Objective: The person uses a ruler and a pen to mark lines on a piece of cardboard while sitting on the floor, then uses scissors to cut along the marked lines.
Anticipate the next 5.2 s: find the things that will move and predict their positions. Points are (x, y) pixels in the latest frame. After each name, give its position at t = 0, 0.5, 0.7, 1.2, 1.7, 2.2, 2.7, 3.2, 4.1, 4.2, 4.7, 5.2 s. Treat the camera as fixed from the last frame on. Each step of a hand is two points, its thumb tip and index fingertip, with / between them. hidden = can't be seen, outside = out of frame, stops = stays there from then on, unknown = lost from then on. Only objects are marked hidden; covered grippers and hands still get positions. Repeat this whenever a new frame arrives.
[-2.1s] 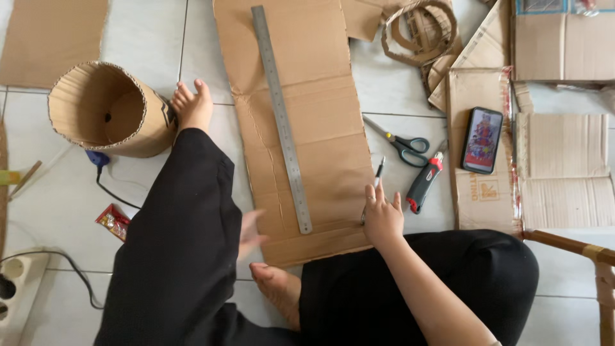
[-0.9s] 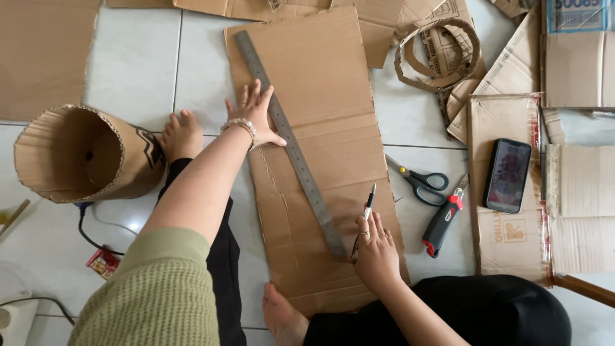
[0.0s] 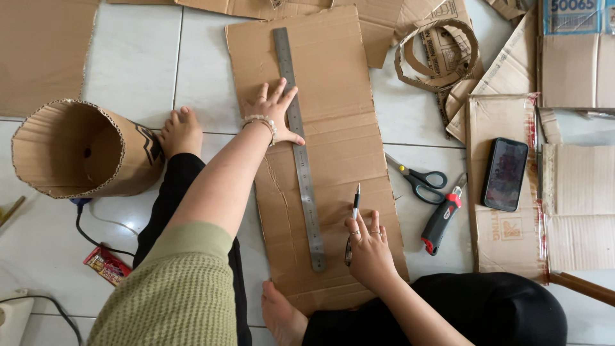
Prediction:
black and white pen: (354, 223) (354, 223) (354, 223) (353, 223) (365, 209) (437, 158) (439, 159) (430, 161) (421, 164) (419, 162) (417, 166) (424, 163)
cardboard cylinder container: (86, 150) (86, 150) (86, 150) (86, 150) (105, 128) (362, 35) (342, 35) (337, 35) (347, 45) (350, 43) (354, 48) (399, 47)
left hand: (304, 151)/(297, 94) (311, 145)/(301, 87) (312, 143)/(301, 85) (307, 116)/(290, 53) (80, 122)/(68, 109) (328, 38)/(318, 24) (310, 27)/(301, 16) (301, 25)/(296, 17) (324, 103)/(296, 129) (333, 96)/(312, 121) (319, 32)/(300, 42) (380, 41)/(373, 58)
right hand: (362, 259)/(349, 232) (344, 265)/(349, 229) (344, 263)/(349, 227) (340, 265)/(348, 227) (346, 248)/(363, 197) (413, 172)/(429, 162) (416, 172)/(430, 162) (408, 174)/(422, 163) (403, 177)/(416, 166) (401, 177)/(415, 166) (399, 179)/(413, 169) (405, 174)/(419, 164)

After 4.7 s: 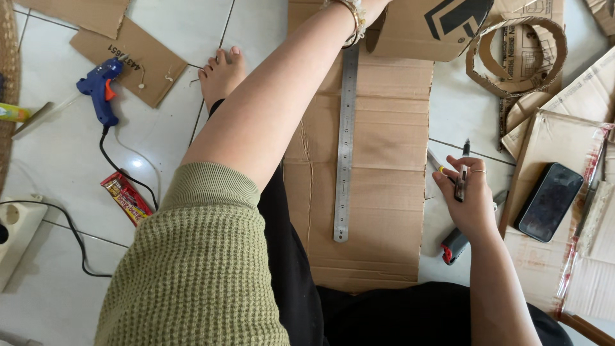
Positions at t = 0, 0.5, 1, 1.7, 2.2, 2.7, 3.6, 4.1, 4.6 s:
steel ruler: (347, 113) (347, 113) (347, 113) (347, 113) (347, 113) (342, 133) (345, 121) stops
black and white pen: (463, 171) (474, 170) (439, 182) (377, 196) (372, 204) (374, 190) stops
cardboard cylinder container: (429, 24) (488, 32) (519, 52) stops
left hand: outside/(372, 3) (471, 19)/(454, 38) (445, 50)/(467, 10) (236, 50)/(220, 32) (310, 116)/(320, 72) (349, 117)/(349, 51) (347, 116)/(355, 40) stops
right hand: (439, 181)/(457, 173) (449, 178)/(468, 170) (416, 194)/(434, 182) (352, 236)/(369, 201) (354, 246)/(367, 211) (346, 229)/(366, 197) (353, 220)/(368, 194) stops

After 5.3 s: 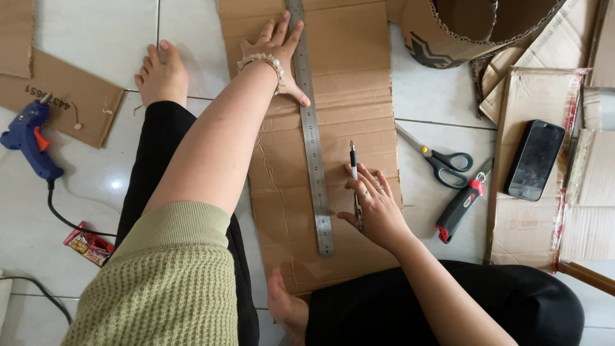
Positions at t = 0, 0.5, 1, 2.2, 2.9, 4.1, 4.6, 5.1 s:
black and white pen: (356, 185) (356, 185) (355, 185) (356, 185) (325, 228) (346, 209) stops
right hand: (339, 220)/(350, 195) (339, 220)/(349, 195) (339, 221)/(349, 195) (340, 222)/(349, 196) (337, 245)/(321, 232) (326, 245)/(339, 221) stops

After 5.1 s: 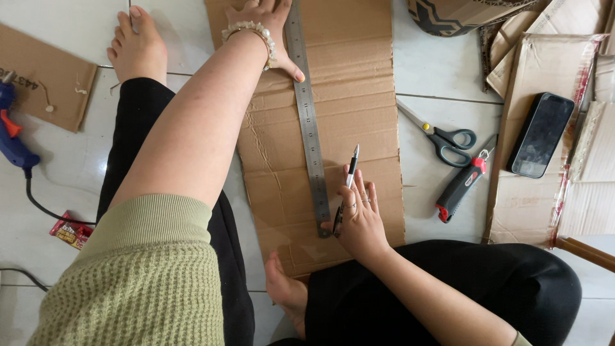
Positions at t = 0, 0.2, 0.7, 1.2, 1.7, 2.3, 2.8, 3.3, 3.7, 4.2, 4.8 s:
steel ruler: (305, 96) (304, 96) (304, 96) (304, 95) (304, 95) (297, 96) (302, 57) (238, 102) (296, 112) (299, 98) (290, 89)
black and white pen: (347, 189) (347, 189) (346, 190) (344, 190) (345, 189) (325, 198) (335, 179) (287, 199) (321, 205) stops
red snack bar packet: (73, 231) (73, 231) (73, 231) (73, 231) (73, 231) (73, 231) (73, 231) (34, 283) outside outside outside
left hand: (304, 89)/outside (304, 90)/outside (304, 90)/outside (304, 90)/outside (304, 89)/outside (310, 65)/outside (85, 188)/(44, 166) (70, 285)/(46, 297) (12, 52)/(1, 31) outside outside
right hand: (323, 231)/(340, 201) (324, 232)/(340, 200) (324, 231)/(339, 200) (326, 232)/(339, 200) (326, 232)/(339, 199) (326, 230)/(320, 201) (343, 196)/(335, 170) (306, 226)/(285, 192) (330, 229)/(318, 199) (329, 236)/(317, 208) (329, 234)/(314, 208)

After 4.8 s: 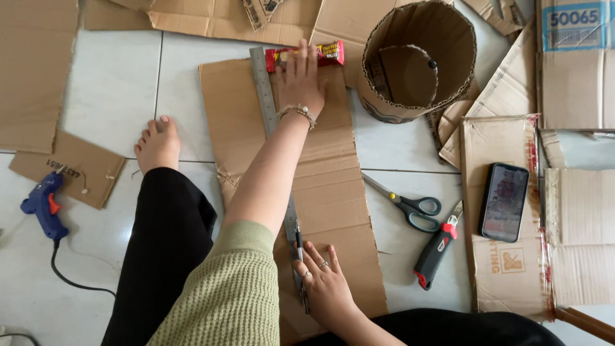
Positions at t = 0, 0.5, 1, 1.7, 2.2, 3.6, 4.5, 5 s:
steel ruler: (275, 163) (276, 166) (276, 167) (274, 165) (271, 125) (270, 123) (282, 180) (285, 178)
red snack bar packet: (305, 56) (306, 57) (305, 56) (301, 58) (300, 60) (298, 61) (311, 70) (311, 70)
left hand: (324, 90)/(315, 52) (324, 92)/(307, 57) (325, 91)/(307, 56) (326, 93)/(303, 58) (329, 99)/(305, 59) (335, 110)/(306, 58) (277, 171)/(261, 104) (283, 181)/(267, 113)

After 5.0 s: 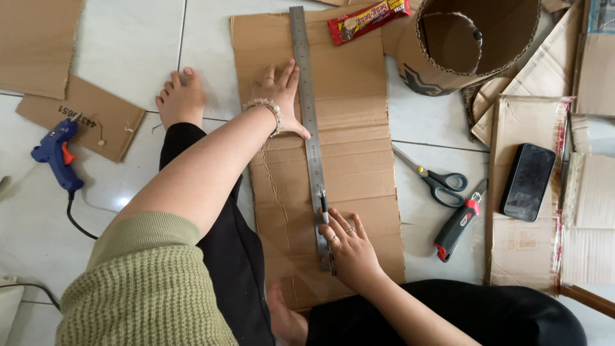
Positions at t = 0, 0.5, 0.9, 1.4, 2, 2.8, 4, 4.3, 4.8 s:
steel ruler: (312, 143) (315, 144) (313, 143) (316, 143) (315, 124) (313, 122) (314, 123) stops
right hand: (332, 260)/(323, 237) (339, 255)/(324, 235) (331, 261)/(323, 237) (332, 257)/(321, 233) (327, 254)/(318, 232) (322, 251)/(315, 233) (327, 258)/(318, 234) (328, 259)/(318, 234) (326, 249)/(319, 233)

